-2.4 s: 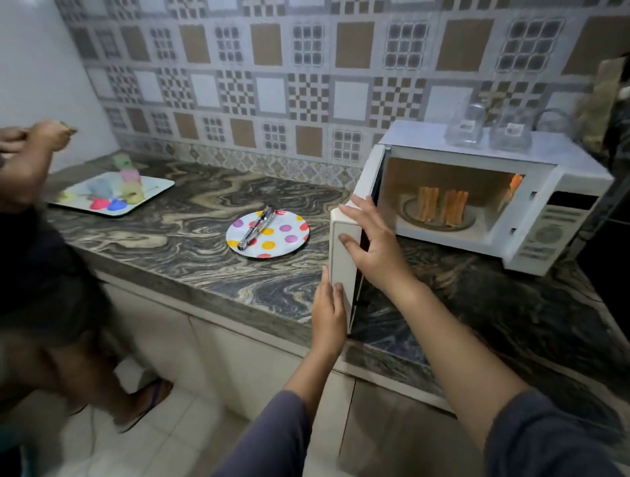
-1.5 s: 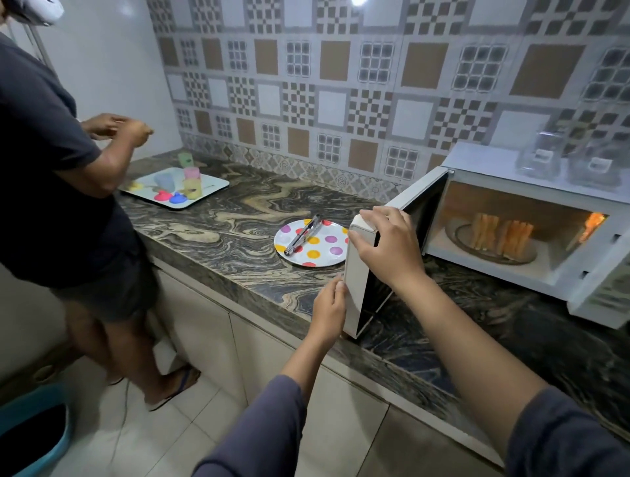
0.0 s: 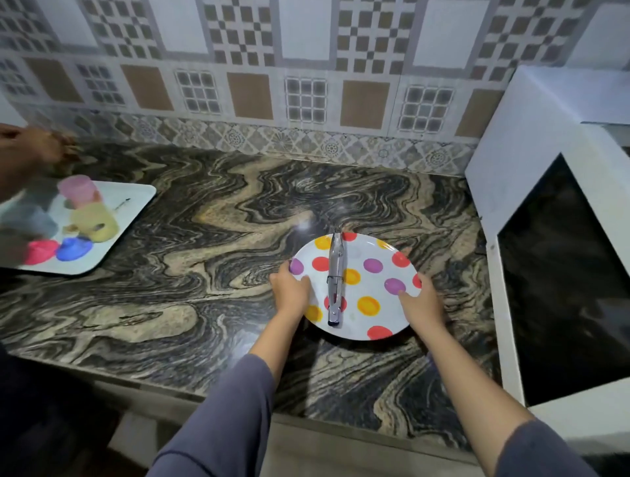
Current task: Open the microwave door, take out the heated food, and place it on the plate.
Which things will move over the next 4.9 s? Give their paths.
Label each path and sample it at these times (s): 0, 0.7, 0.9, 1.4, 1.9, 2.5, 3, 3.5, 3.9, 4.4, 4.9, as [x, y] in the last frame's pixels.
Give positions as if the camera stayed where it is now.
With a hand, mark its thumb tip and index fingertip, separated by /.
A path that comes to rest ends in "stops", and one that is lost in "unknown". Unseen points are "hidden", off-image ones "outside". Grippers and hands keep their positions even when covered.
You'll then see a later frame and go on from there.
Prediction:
polka-dot plate: [355, 285] [352, 408] outside outside outside outside outside outside outside outside outside
metal tongs: [337, 278] [338, 434] outside outside outside outside outside [629, 330] outside outside outside
left hand: [304, 278]/[295, 269] [287, 437]/[261, 400] outside outside outside outside [614, 329]/[579, 309] [604, 327]/[570, 308] [605, 336]/[574, 313] [613, 340]/[578, 312] outside
right hand: [402, 292]/[408, 280] [425, 443]/[447, 399] outside outside outside outside outside outside outside outside outside

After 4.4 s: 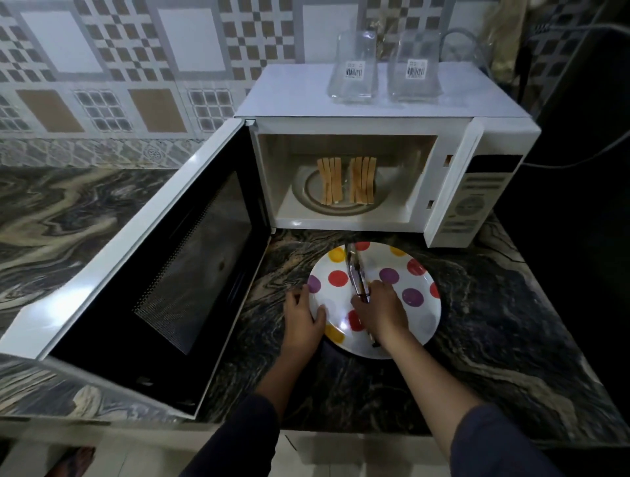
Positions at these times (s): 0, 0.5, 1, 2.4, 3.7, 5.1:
metal tongs: [360, 288] [344, 268] [347, 270] [363, 225] [322, 257] [372, 205]
left hand: [323, 304]/[307, 283] [329, 254]/[340, 255] [337, 253]/[342, 255] [299, 275]/[290, 257] [312, 239]/[310, 238] [297, 268]/[291, 249]
right hand: [354, 293]/[365, 291] [359, 294]/[359, 289] [363, 308]/[364, 304] [363, 241]/[369, 246] [335, 280]/[330, 278] [369, 227]/[388, 227]

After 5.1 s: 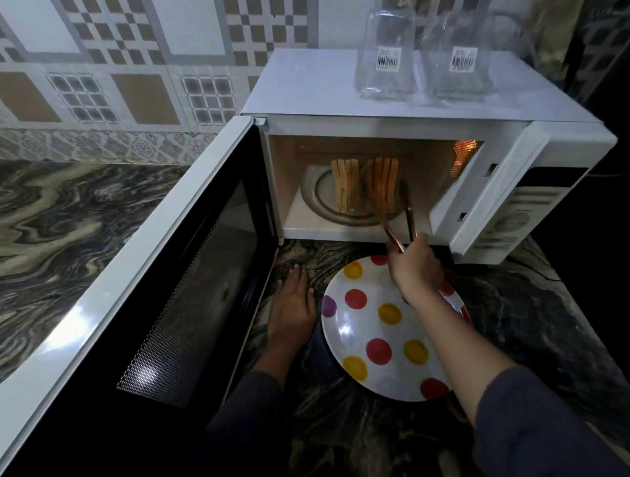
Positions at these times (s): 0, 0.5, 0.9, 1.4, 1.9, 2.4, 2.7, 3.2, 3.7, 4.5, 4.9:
metal tongs: [396, 216] [386, 206] [384, 204] [385, 200] [407, 231] [438, 350] [449, 355] [452, 354] [439, 307] [343, 198] [350, 199]
stack of bread slices: [385, 183] [385, 183] [383, 182] [384, 182] [409, 204] [432, 306] [443, 307] [442, 307] [444, 300] stops
left hand: [309, 287]/[302, 264] [309, 287]/[303, 265] [309, 287]/[302, 266] [311, 289]/[303, 267] [310, 292]/[302, 272] [310, 314]/[302, 290] [310, 315]/[302, 292] [311, 315]/[303, 292] [310, 316]/[303, 290] [317, 318]/[309, 295] [316, 318]/[308, 294]
right hand: [393, 243]/[414, 241] [378, 228]/[397, 223] [376, 222]/[393, 221] [380, 221]/[392, 223] [402, 257]/[413, 255] [432, 381]/[449, 374] [447, 391]/[468, 381] [438, 390]/[476, 390] [427, 348]/[471, 329] [340, 221]/[352, 220] [349, 217]/[360, 216]

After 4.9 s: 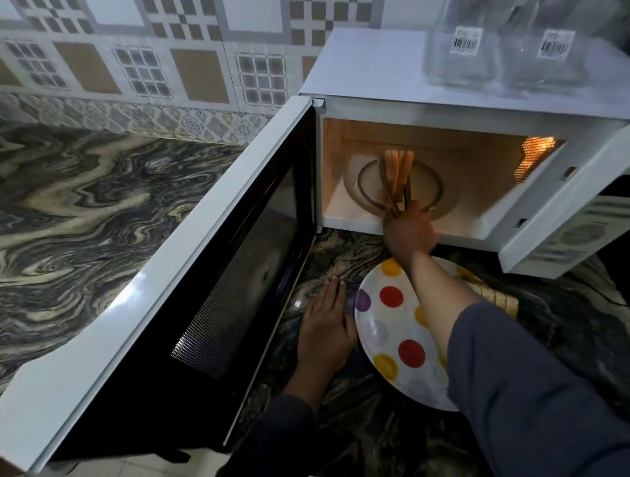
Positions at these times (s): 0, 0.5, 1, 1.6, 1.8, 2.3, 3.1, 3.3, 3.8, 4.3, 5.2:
metal tongs: [397, 192] [404, 199] [443, 308] [455, 351] [451, 362] [466, 422] [411, 371] [418, 366] [407, 336] [408, 332] [405, 320]
stack of bread slices: [398, 174] [403, 179] [443, 278] [454, 334] stops
left hand: [349, 311]/[342, 286] [348, 311]/[341, 287] [348, 308]/[339, 281] [345, 309]/[338, 283] [346, 308]/[338, 282] [343, 311]/[338, 287] [388, 365]/[406, 340] [395, 355]/[406, 352] [387, 316]/[389, 312] [402, 319]/[402, 317] [341, 325]/[330, 303]
right hand: [394, 211]/[405, 211] [402, 220]/[405, 225] [438, 334]/[457, 316] [449, 379]/[474, 363] [443, 392]/[469, 386] [455, 466]/[493, 444] [420, 421]/[422, 399] [425, 419]/[428, 376] [472, 389]/[465, 373] [443, 385]/[452, 361] [410, 348]/[416, 332]

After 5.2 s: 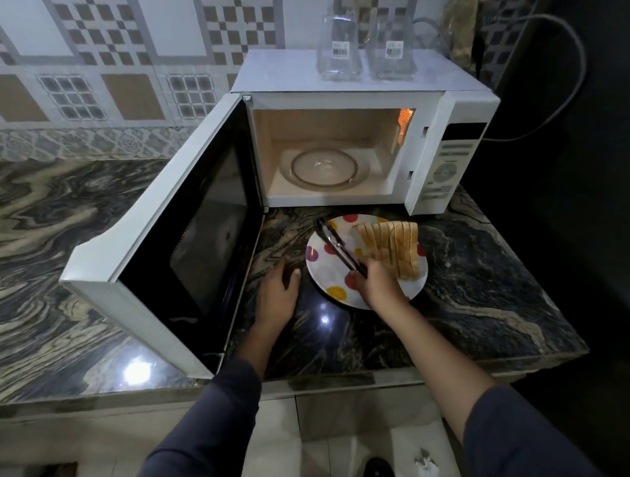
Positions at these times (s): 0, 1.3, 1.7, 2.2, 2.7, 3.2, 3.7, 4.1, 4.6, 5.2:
polka-dot plate: [366, 261] [366, 261] [365, 264] [370, 276] [368, 322] [362, 401] outside outside [65, 356] [155, 275]
metal tongs: [344, 254] [353, 264] [350, 267] [354, 277] [347, 322] [340, 417] outside outside outside [90, 269]
stack of bread slices: [404, 249] [404, 249] [406, 247] [415, 258] [420, 314] [438, 421] outside outside [41, 349] [143, 249]
stack of bread slices: [376, 246] [376, 246] [376, 248] [381, 259] [380, 308] [384, 407] outside outside [5, 353] [117, 253]
left hand: [297, 269]/[286, 260] [306, 263]/[291, 250] [316, 266]/[308, 252] [316, 266]/[305, 251] [306, 302]/[292, 282] [282, 402]/[269, 362] outside outside outside [54, 266]/[62, 248]
right hand: [350, 269]/[353, 261] [411, 232]/[413, 220] [420, 257]/[421, 246] [428, 251]/[422, 243] [438, 307]/[438, 287] [452, 391]/[451, 362] outside outside/[128, 445] [108, 328]/[109, 302] [176, 244]/[180, 235]

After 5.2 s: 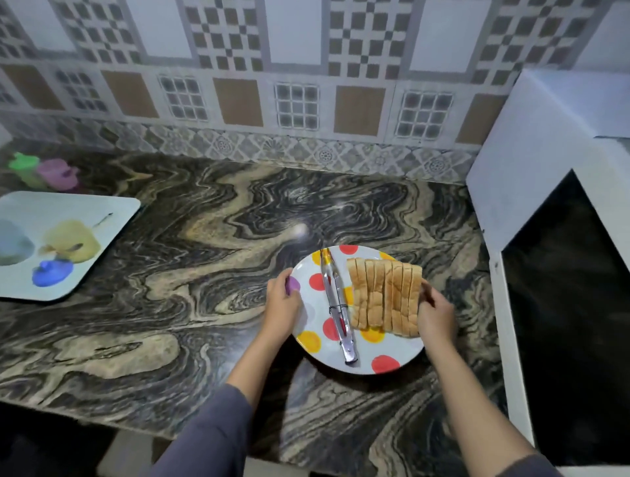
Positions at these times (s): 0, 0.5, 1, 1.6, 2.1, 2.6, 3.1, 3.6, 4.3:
white microwave door: [576, 305] [576, 305] [576, 305] [576, 305] [582, 338] [605, 315] outside [624, 252] [617, 229]
polka-dot plate: [357, 309] [360, 303] [356, 304] [354, 294] [346, 285] stops
left hand: [293, 292]/[295, 271] [299, 280]/[301, 267] [297, 282]/[297, 265] [292, 308]/[295, 287] outside outside outside outside outside
right hand: [424, 293]/[418, 279] [423, 292]/[420, 279] [419, 297]/[421, 288] [424, 368]/[425, 344] outside outside outside outside outside

